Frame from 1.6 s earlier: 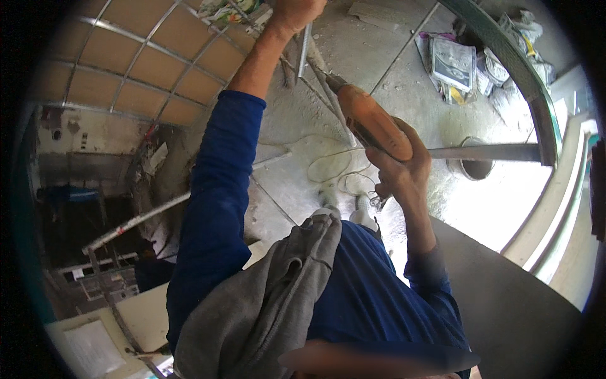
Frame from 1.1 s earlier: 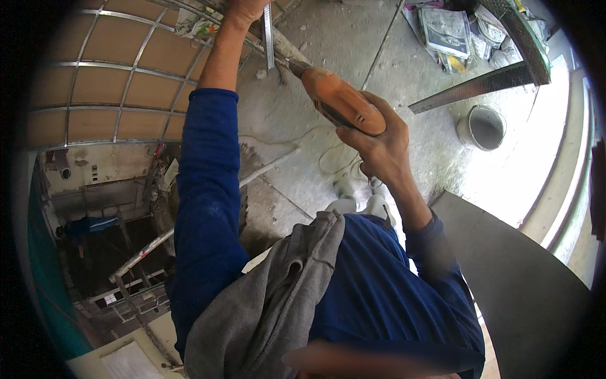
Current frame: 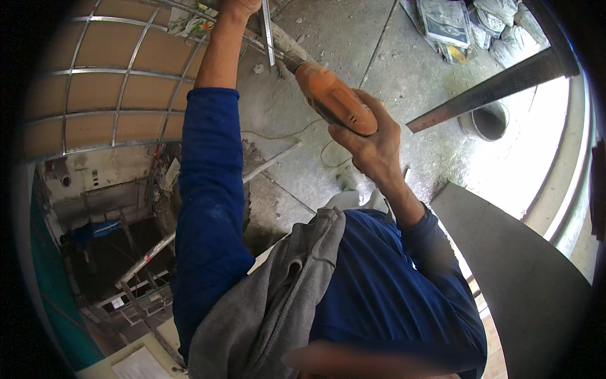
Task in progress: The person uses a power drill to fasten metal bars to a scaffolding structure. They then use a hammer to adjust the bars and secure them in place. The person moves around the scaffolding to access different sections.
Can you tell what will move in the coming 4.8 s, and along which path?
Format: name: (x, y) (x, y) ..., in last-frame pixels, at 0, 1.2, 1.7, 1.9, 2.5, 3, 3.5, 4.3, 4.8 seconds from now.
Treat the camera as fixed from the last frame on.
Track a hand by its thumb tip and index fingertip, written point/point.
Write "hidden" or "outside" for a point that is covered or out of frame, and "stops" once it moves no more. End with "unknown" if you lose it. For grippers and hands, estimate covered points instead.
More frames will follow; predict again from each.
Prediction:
orange power drill: (332, 97) (328, 101) (326, 104) (325, 105) (321, 107) (320, 94) (359, 146) (341, 169) (327, 152)
bent metal channel frame: hidden (498, 26) (545, 32) (535, 28) (542, 35) hidden outside (241, 126) (233, 138)
left hand: outside outside outside outside outside outside outside (231, 162)/(218, 164) (228, 172)/(219, 177)
right hand: (336, 131)/(353, 96) (328, 134)/(346, 101) (327, 135)/(348, 101) (326, 136)/(345, 102) (324, 138)/(344, 103) (323, 127)/(343, 91) (363, 175)/(378, 143) (356, 186)/(355, 158) (337, 165)/(341, 144)

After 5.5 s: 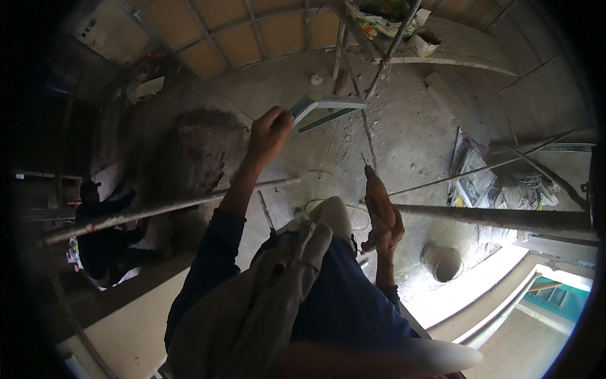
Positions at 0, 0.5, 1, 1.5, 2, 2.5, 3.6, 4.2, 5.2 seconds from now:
orange power drill: (378, 200) (390, 152) (403, 140) (412, 131) (411, 147) (421, 157) (363, 80) (343, 78) (349, 74)
bent metal channel frame: (333, 103) (333, 40) (341, 21) (402, 38) (473, 21) hidden hidden hidden hidden
left hand: (292, 117)/(288, 124) (254, 43)/(255, 55) (273, 14)/(271, 22) (368, 33)/(365, 40) (454, 27)/(453, 35) (450, 29)/(446, 31) (363, 53)/(363, 63) (352, 49)/(349, 60) (363, 43)/(362, 53)
right hand: (377, 218)/(389, 205) (389, 167)/(400, 158) (402, 150)/(411, 146) (409, 136)/(418, 139) (407, 150)/(415, 158) (415, 156)/(421, 163) (355, 90)/(375, 90) (331, 93)/(356, 79) (337, 93)/(360, 86)

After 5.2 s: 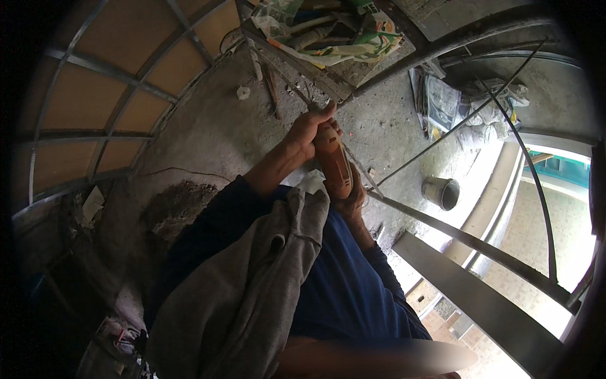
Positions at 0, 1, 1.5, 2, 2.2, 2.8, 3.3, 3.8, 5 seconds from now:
orange power drill: (332, 159) (356, 180) (363, 184) (362, 185) (363, 186) (360, 183) (360, 181) (377, 177) (393, 191)
left hand: (330, 102)/(332, 116) (339, 66)/(347, 65) (344, 80)/(347, 79) (346, 81)/(348, 77) (349, 78)/(350, 73) (349, 67)/(347, 59) (355, 62)/(352, 60) (333, 83)/(336, 85) (391, 161)/(389, 161)
right hand: (327, 183)/(349, 162) (345, 209)/(355, 200) (350, 212)/(358, 206) (350, 212)/(358, 207) (350, 211)/(357, 206) (348, 210)/(356, 202) (348, 207)/(356, 200) (368, 213)/(368, 195) (379, 229)/(377, 200)

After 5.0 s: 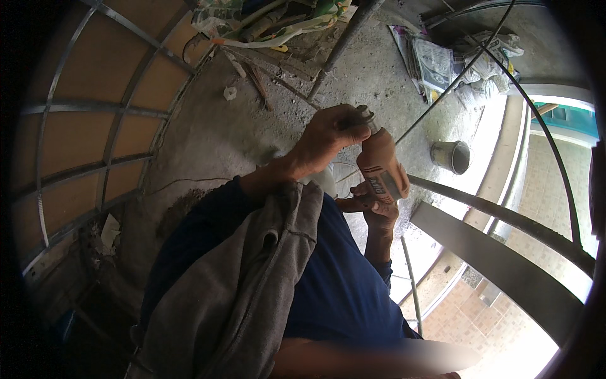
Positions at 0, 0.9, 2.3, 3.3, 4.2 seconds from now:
orange power drill: (381, 163) (381, 162) (376, 163) (373, 162) (362, 167)
thin drill bit: hidden hidden (344, 97) (334, 86) (341, 77)
left hand: (367, 131)/(367, 130) (374, 130)/(372, 135) (332, 65)/(346, 61) (378, 112)/(382, 124) (375, 108)/(370, 123)
right hand: (375, 206)/(370, 175) (369, 206)/(369, 174) (368, 207)/(368, 180) (361, 203)/(365, 172) (351, 188)/(381, 164)

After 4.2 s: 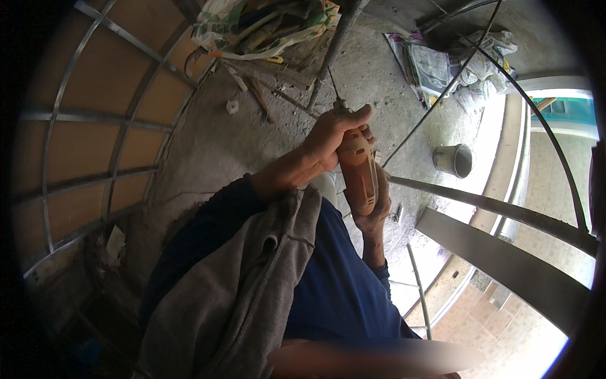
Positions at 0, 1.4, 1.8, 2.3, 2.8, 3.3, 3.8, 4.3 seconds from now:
orange power drill: (358, 169) (385, 152) (410, 140) (435, 137) (406, 163) (378, 203) (375, 250) (399, 283)
bent metal channel frame: hidden (366, 11) (366, 11) (366, 10) outside (480, 19) (435, 144) (441, 252)
thin drill bit: (333, 82) (395, 90) (419, 79) (442, 87) (429, 125) (413, 165) (415, 229) hidden
left hand: (366, 109)/(363, 125) (407, 116)/(398, 126) (433, 102)/(424, 112) (393, 16)/(387, 28) (378, 8)/(380, 7) (429, 52)/(423, 45) (377, 131)/(373, 126) (409, 233)/(422, 232)
right hand: (349, 191)/(377, 166) (380, 175)/(403, 163) (405, 162)/(427, 151) (420, 160)/(442, 150) (383, 180)/(409, 179) (349, 210)/(375, 215) (352, 247)/(368, 260) (386, 281)/(391, 291)

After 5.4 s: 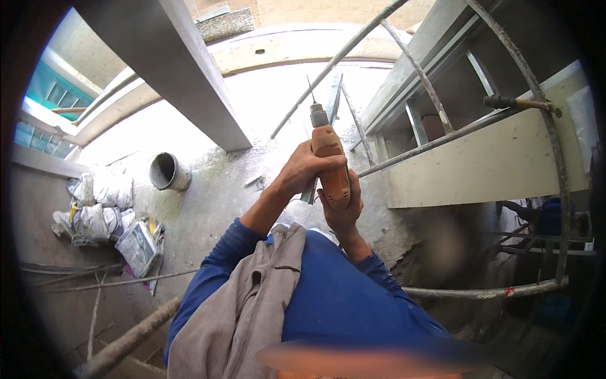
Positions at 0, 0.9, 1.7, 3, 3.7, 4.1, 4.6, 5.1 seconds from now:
orange power drill: (329, 161) (338, 106) (328, 109) (342, 117) (343, 122) (333, 125) (332, 123) (334, 119)
bent metal channel frame: (334, 99) (359, 54) (355, 52) (349, 72) (353, 79) (348, 77) (356, 68) (360, 63)
claw hammer: (523, 103) (523, 103) (530, 114) (405, 88) (404, 94) (419, 84) (558, 118) (538, 129)
thin drill bit: (311, 89) (327, 49) (341, 63) (365, 81) (365, 88) (355, 84) (343, 79) (344, 72)
left hand: (344, 159)/(340, 151) (350, 106)/(347, 98) (339, 117)/(335, 107) (347, 132)/(336, 114) (347, 136)/(339, 118) (340, 138)/(334, 116) (340, 133)/(333, 121) (344, 128)/(338, 119)
right hand: (319, 191)/(350, 171) (320, 138)/(353, 119) (512, 102)/(524, 123) (388, 114)/(392, 111) (385, 121)/(391, 117) (404, 108)/(410, 110) (546, 116)/(545, 129) (523, 124)/(530, 137)

